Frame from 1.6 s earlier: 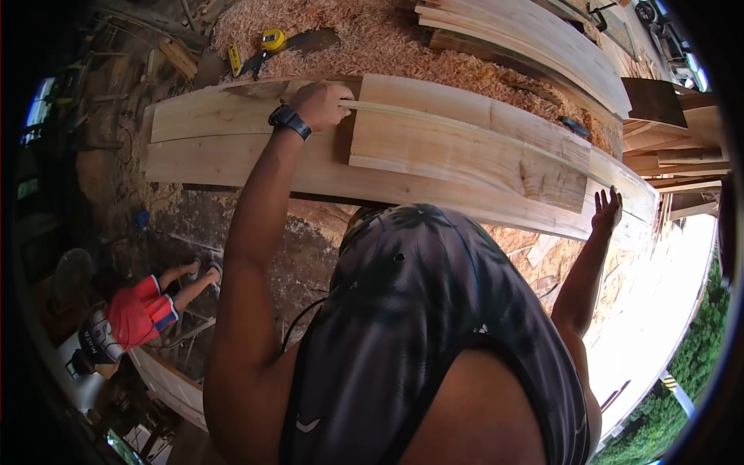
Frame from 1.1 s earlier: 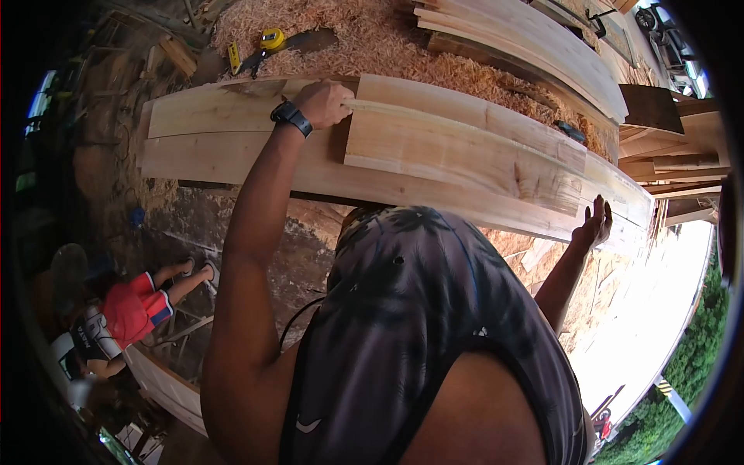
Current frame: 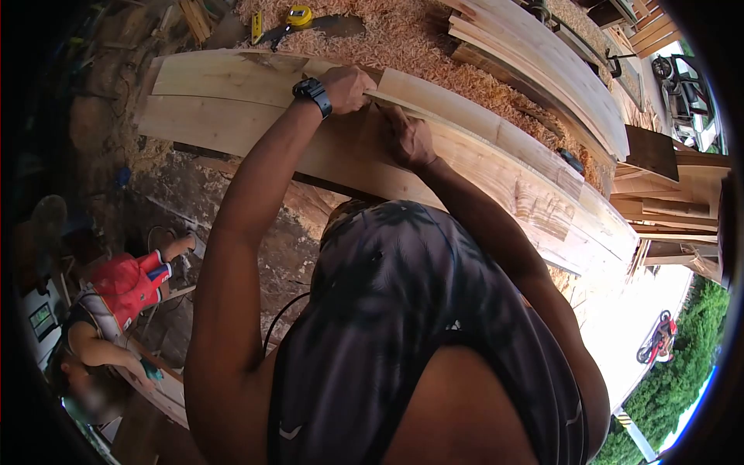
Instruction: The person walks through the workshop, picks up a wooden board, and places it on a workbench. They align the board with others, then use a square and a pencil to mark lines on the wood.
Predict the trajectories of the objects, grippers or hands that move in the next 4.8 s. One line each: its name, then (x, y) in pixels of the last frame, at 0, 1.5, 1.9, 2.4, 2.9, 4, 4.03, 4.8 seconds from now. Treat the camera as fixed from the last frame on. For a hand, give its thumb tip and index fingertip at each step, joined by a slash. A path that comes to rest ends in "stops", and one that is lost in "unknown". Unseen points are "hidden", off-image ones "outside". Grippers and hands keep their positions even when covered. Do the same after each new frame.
long thin wooden strip: (511, 155) (533, 170) (508, 151) (507, 151) (505, 147) (506, 154) (508, 159) (525, 170)
dark pencil: hidden hidden hidden hidden hidden (498, 171) (509, 176) (578, 215)
left hand: (363, 97)/(363, 95) (372, 101)/(379, 99) (360, 99)/(360, 98) (363, 96)/(361, 96) (360, 95)/(361, 95) (369, 99)/(365, 95) (369, 99)/(365, 95) (368, 96)/(371, 92)
right hand: (385, 124)/(381, 108) (385, 123)/(377, 105) (386, 125)/(380, 102) (383, 121)/(378, 102) (381, 121)/(377, 102) (508, 181)/(501, 173) (519, 186)/(512, 177) (578, 221)/(575, 216)

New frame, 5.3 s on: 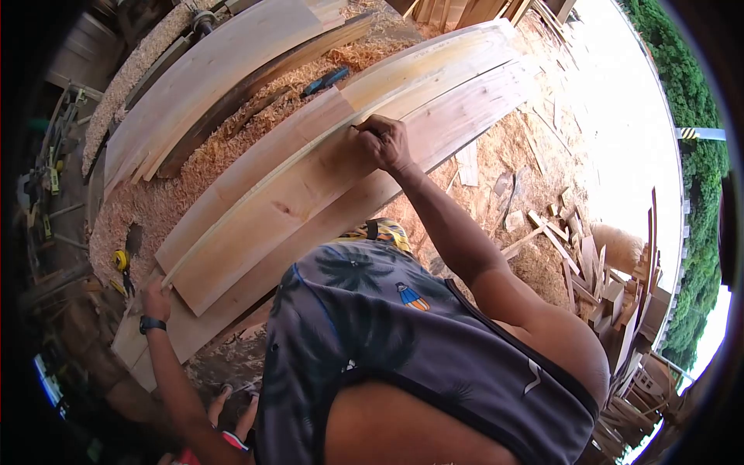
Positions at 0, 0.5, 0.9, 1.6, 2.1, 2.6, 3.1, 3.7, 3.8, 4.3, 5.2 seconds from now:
short wide board with a knot: (267, 198) (267, 198) (267, 198) (267, 198) (267, 198) (267, 198) (264, 206) (247, 184) (237, 174) (235, 154) (189, 95)
long thin wooden strip: (286, 164) (284, 166) (285, 165) (279, 175) (248, 197) (248, 197) (253, 197) (240, 165) (232, 153) (229, 135) (191, 64)
dark pencil: (359, 128) (358, 127) (359, 126) hidden hidden (370, 89) hidden hidden hidden hidden hidden
left hand: (167, 287)/(164, 279) (168, 287)/(165, 280) (168, 287)/(164, 280) (169, 295)/(156, 275) (123, 231)/(107, 222) (181, 262)/(154, 246) (153, 274)/(171, 277) (146, 260)/(156, 262) (139, 253)/(148, 253) (135, 225)/(143, 228) (74, 189)/(83, 193)
right hand: (366, 134)/(361, 130) (365, 135)/(361, 129) (364, 131)/(366, 130) (332, 32)/(347, 25) (294, 16)/(317, 4) (352, 110)/(353, 80) (361, 117)/(378, 115) (343, 74)/(339, 88) (335, 62)/(331, 74) (318, 49)/(320, 60) outside

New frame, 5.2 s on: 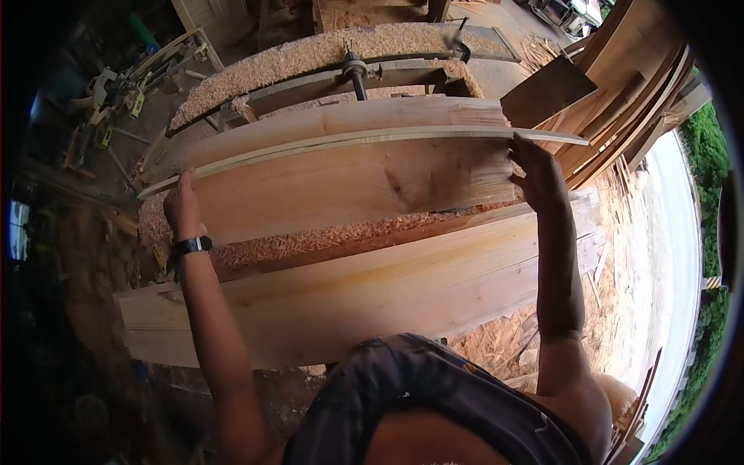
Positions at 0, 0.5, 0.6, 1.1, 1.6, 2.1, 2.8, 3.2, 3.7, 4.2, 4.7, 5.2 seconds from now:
long pale wooden plank: (378, 312) (378, 312) (378, 312) (378, 312) (378, 312) (343, 322) (342, 334) (350, 339) (427, 330) (444, 323) (407, 328) (332, 347)
dark pencil: hidden (516, 121) (493, 117) (441, 111) (454, 223) hidden hidden hidden hidden hidden (539, 302) hidden
left hand: (189, 169)/(193, 175) (223, 158)/(213, 171) (224, 163)/(215, 176) (235, 181)/(211, 177) (263, 315)/(247, 306) (202, 348)/(210, 360) (212, 359)/(229, 356) (269, 357)/(243, 340) (274, 370)/(269, 339) (265, 371)/(261, 358) (259, 373)/(250, 355) (260, 371)/(267, 345)
right hand: (523, 137)/(511, 137) (486, 132)/(495, 122) (471, 131)/(479, 114) (425, 129)/(423, 111) (438, 240)/(432, 212) (542, 281)/(534, 284) (541, 301)/(531, 297) (536, 300)/(525, 295) (532, 304)/(523, 298) (551, 303)/(535, 297) (527, 302)/(521, 295) (499, 285)/(492, 284)

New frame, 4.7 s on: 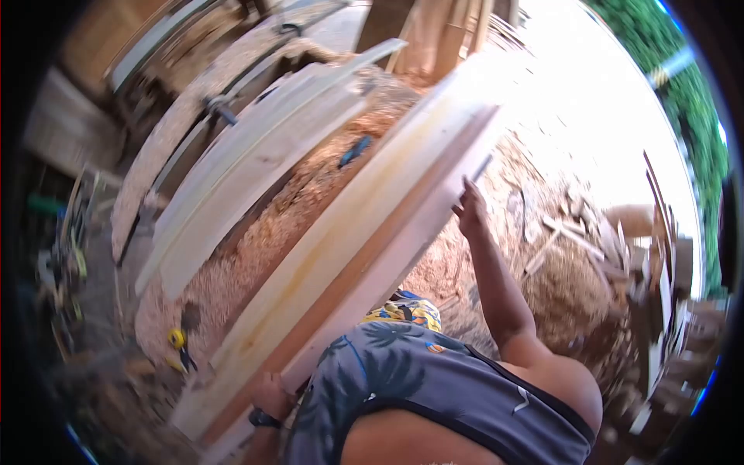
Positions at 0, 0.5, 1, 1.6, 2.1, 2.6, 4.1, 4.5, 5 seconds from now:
long pale wooden plank: (378, 270) (348, 320) (358, 321) (356, 338) (368, 298) (454, 166) stops
try square with yellow handle: (183, 355) (183, 355) (183, 355) (175, 358) (151, 395) (396, 214) (456, 146) stops
dark pencil: (479, 172) hidden hidden hidden hidden (504, 129) (489, 90) (489, 90) (494, 87)
left hand: (297, 392)/(279, 382) (295, 389)/(285, 364) (186, 354)/(184, 355) (167, 364)/(168, 369) (154, 415)/(154, 408) (377, 223)/(370, 217) (463, 147)/(445, 141) stops
right hand: (467, 179)/(461, 178) (428, 181)/(429, 187) (432, 188)/(434, 185) (428, 188)/(429, 189) (433, 201)/(434, 207) (499, 141)/(497, 143) (495, 108)/(489, 104) (493, 107)/(488, 104) (498, 100)/(488, 96)

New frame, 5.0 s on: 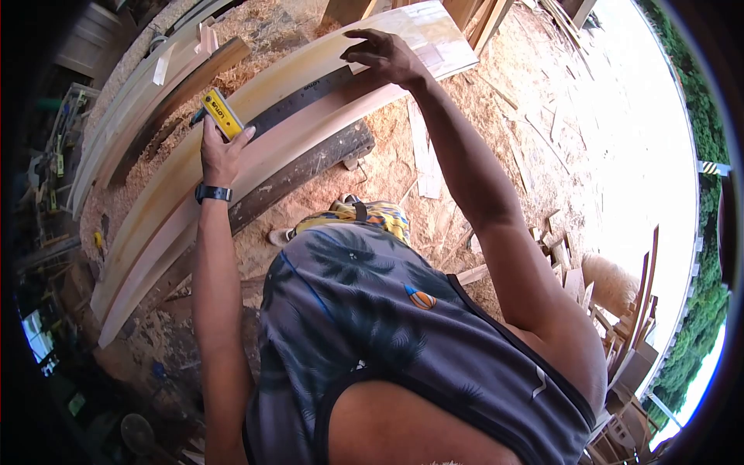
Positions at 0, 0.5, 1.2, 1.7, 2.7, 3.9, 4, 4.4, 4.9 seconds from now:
dark pencil: (355, 36) (362, 58) (363, 78) (358, 81) (361, 48) (346, 57) stops
left hand: (252, 126)/(229, 112) (252, 127)/(230, 115) (251, 126)/(229, 118) (251, 126)/(231, 119) (250, 127)/(229, 118) (245, 132)/(223, 127) stops
right hand: (351, 56)/(344, 50) (377, 52)/(357, 54) (372, 71)/(364, 79) (371, 72)/(362, 78) (376, 50)/(363, 49) (349, 74)/(346, 67) stops

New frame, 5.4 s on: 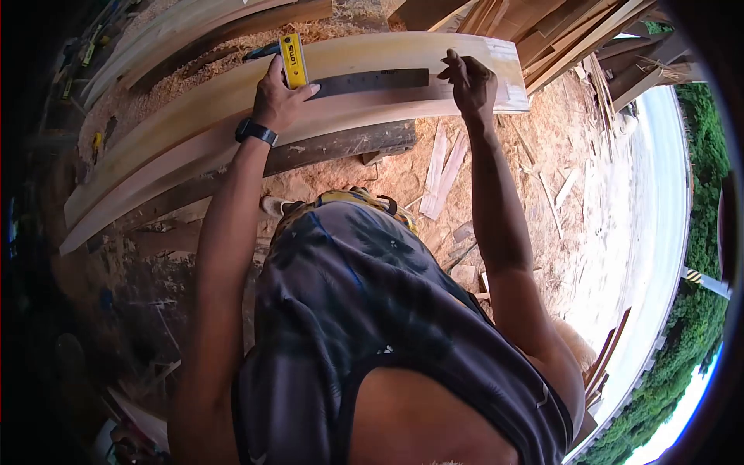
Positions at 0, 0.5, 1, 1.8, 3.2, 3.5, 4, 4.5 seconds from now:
dark pencil: (451, 60) (381, 54) (381, 55) (376, 59) (340, 84) (340, 91) (329, 95) (328, 95)
right hand: (448, 54)/(447, 60) (371, 76)/(370, 63) (370, 76)/(370, 65) (365, 73)/(371, 72) (342, 91)/(334, 72) (344, 90)/(338, 88) (338, 97)/(329, 95) (335, 97)/(327, 95)

